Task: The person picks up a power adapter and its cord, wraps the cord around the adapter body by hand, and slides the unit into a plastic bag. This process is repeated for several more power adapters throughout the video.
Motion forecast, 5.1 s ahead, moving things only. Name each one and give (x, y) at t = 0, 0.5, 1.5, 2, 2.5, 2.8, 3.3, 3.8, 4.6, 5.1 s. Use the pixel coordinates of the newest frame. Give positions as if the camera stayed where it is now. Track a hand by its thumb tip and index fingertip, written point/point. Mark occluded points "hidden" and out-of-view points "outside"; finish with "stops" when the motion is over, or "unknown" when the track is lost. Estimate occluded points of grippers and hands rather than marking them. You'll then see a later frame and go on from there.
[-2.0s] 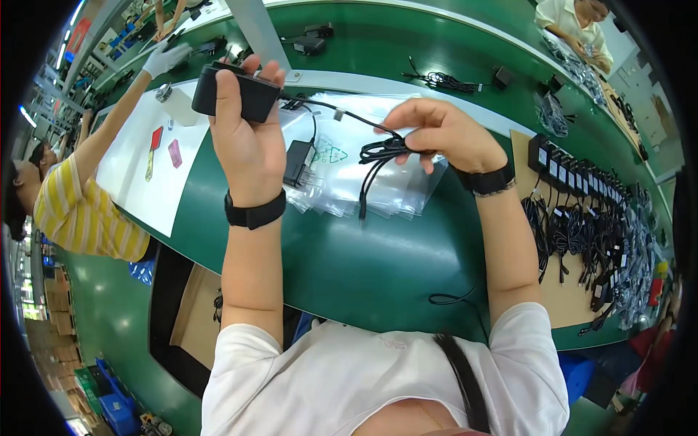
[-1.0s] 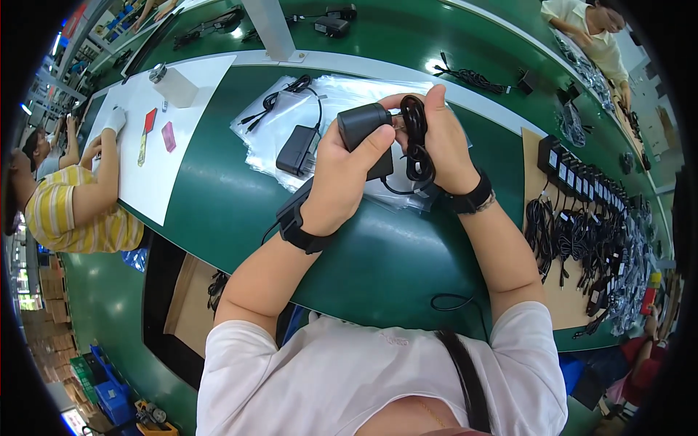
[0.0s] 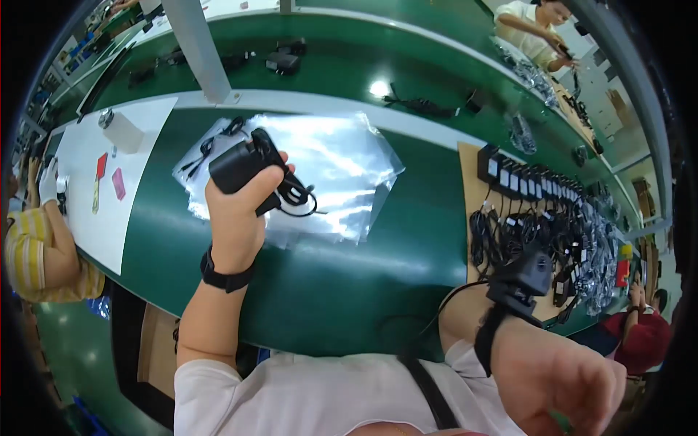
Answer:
black power adapter with cord: (242, 169) (256, 176) (243, 178) (201, 144) (286, 145) (273, 152) (383, 77) (374, 98) (363, 125) (329, 151)
clear plastic bag: hidden hidden hidden hidden hidden hidden hidden hidden (315, 171) (284, 174)
left hand: (276, 169)/(267, 146) (287, 176)/(281, 156) (260, 172)/(266, 154) (232, 130)/(238, 103) (310, 156)/(309, 138) (306, 156)/(302, 140) (316, 173)/(295, 143) (311, 191)/(304, 192) (325, 186)/(300, 179) (289, 165)/(287, 167)
right hand: (557, 427)/(561, 435) (562, 432)/outside (577, 425)/(596, 433) (396, 320)/(396, 312) (330, 155)/(313, 154) (308, 168)/(308, 135) (357, 82)/(361, 67) (524, 59)/(521, 52) (383, 121)/(358, 121) (339, 160)/(344, 134)

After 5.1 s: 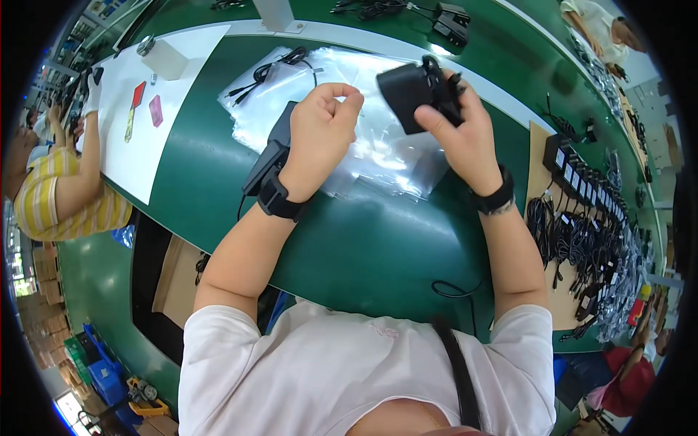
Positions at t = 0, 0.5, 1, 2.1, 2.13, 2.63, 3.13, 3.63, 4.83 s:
black power adapter with cord: (411, 95) (367, 95) (384, 70) (369, 83) (368, 85) (344, 78) (344, 77) (353, 81) (379, 106)
clear plastic bag: (354, 109) (363, 71) (391, 47) (405, 90) (405, 92) (378, 80) (391, 74) (395, 71) (387, 91)
left hand: (362, 100)/(358, 102) (420, 113)/(414, 106) (469, 122)/(468, 112) (399, 101)/(405, 76) (399, 104)/(405, 78) (382, 100)/(382, 74) (372, 95)/(373, 69) (394, 103)/(392, 67) (354, 71)/(359, 79)
right hand: (422, 106)/(430, 81) (394, 113)/(387, 109) (409, 98)/(443, 40) (406, 83)/(405, 59) (406, 85)/(403, 64) (433, 72)/(428, 59) (474, 58)/(471, 42) (429, 66)/(397, 60) (401, 90)/(384, 98)

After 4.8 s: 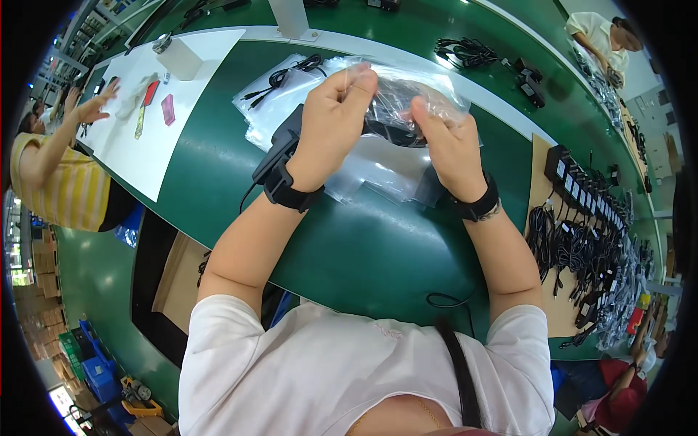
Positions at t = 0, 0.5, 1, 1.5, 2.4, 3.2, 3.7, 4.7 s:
black power adapter with cord: (390, 118) (389, 151) (580, 129) stops
clear plastic bag: (398, 104) (392, 152) (580, 128) (581, 134) stops
black power adapter with cord: (532, 95) (532, 95) (532, 95) (558, 67) (543, 217) (551, 34) (539, 86) (386, 35)
black power adapter with cord: (528, 73) (528, 73) (528, 73) (586, 58) (614, 246) (587, 331) (586, 322) (583, 312)
left hand: (374, 84)/(377, 91) (373, 91)/(357, 94) (347, 78)/(339, 70) (341, 78)/(335, 74) (561, 178)/(544, 189) (598, 134)/(604, 95) (588, 173)/(600, 109) (485, 90)/(494, 52)
right hand: (418, 104)/(400, 111) (428, 142)/(407, 115) (572, 123)/(572, 116) (572, 72)/(589, 64) (634, 252)/(657, 210) (589, 327)/(590, 322) (589, 328)/(588, 319) (577, 321)/(593, 320)

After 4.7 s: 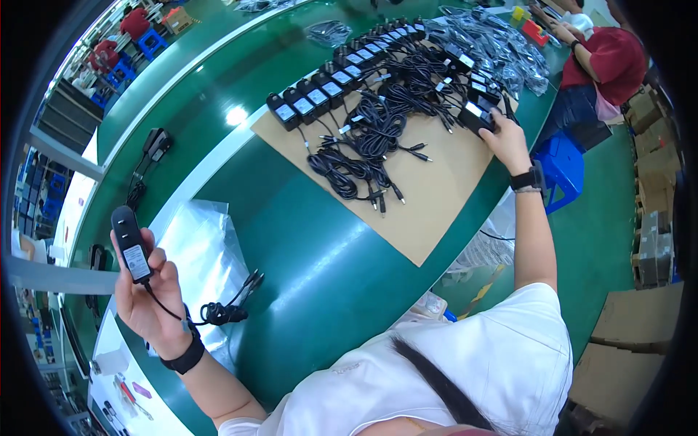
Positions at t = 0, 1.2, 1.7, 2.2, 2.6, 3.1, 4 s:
black power adapter with cord: (131, 245) (179, 263) (182, 279) (162, 299) (169, 281) (149, 234) (145, 155)
black power adapter with cord: (477, 119) (469, 132) stops
left hand: (131, 271)/(121, 226) (172, 267)/(164, 248) (189, 278)/(182, 258) (160, 290)/(128, 278) (167, 290)/(145, 261) (163, 273)/(145, 251) (183, 320)/(182, 333)
right hand: (485, 129)/(495, 104) (144, 239)/(133, 224) (166, 303)/(120, 260) (160, 233)/(169, 263) (174, 252)/(161, 245) (163, 261)/(149, 234) (146, 181)/(146, 163)

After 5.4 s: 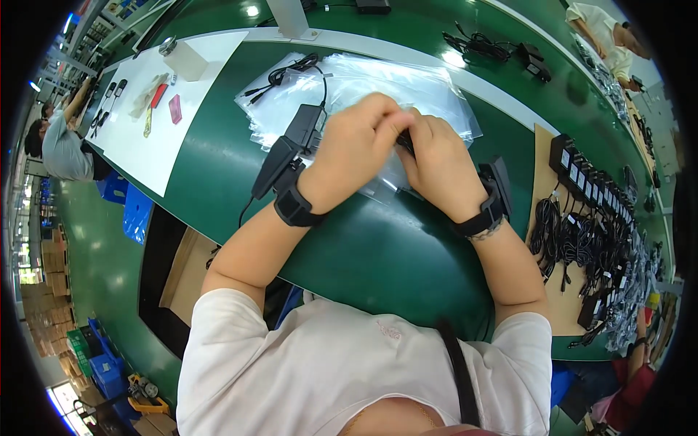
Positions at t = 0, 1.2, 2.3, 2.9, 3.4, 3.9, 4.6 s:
black power adapter with cord: (405, 140) (399, 68) (306, 78) (328, 90) (366, 121) (374, 126) (490, 24)
clear plastic bag: (376, 136) (423, 88) (362, 75) (391, 61) (410, 94) (388, 110) (490, 23)
left hand: (405, 116)/(395, 117) (408, 100)/(402, 90) (346, 89)/(341, 71) (355, 101)/(352, 73) (374, 102)/(373, 88) (354, 90)/(349, 102) (335, 91)/(332, 91)
right hand: (404, 150)/(409, 122) (412, 89)/(422, 67) (465, 69)/(444, 56) (447, 89)/(400, 69) (396, 108)/(388, 103) (403, 103)/(386, 100) (493, 40)/(487, 25)

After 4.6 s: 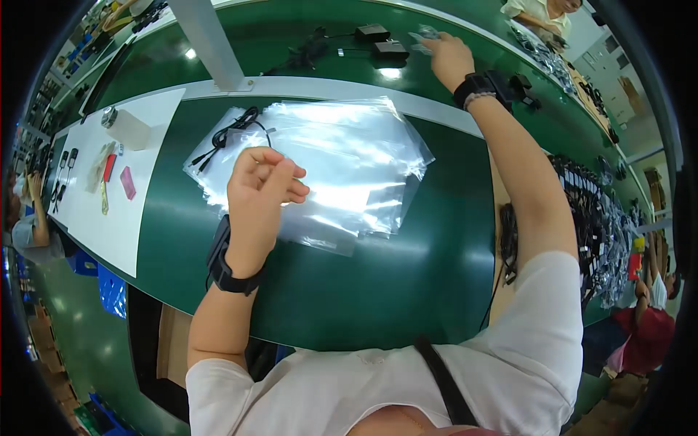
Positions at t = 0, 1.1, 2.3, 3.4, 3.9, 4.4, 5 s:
black power adapter with cord: (425, 41) hidden (495, 100) stops
clear plastic bag: (425, 40) hidden (495, 100) stops
black power adapter with cord: (389, 50) (439, 5) (315, 130) (292, 134) (397, 81) (457, 84) (438, 81)
clear plastic bag: hidden hidden hidden hidden (341, 181) (325, 182) (260, 191)
left hand: (284, 158)/(280, 157) (286, 144)/(307, 122) (339, 120)/(318, 111) (328, 125)/(297, 116) (348, 182)/(320, 139) (338, 196)/(331, 193) (254, 198)/(260, 203)
right hand: (431, 58)/(423, 44) outside (350, 120)/(330, 87) (343, 142)/(320, 140) (376, 100)/(384, 88) (458, 67)/(453, 65) (434, 73)/(444, 56)

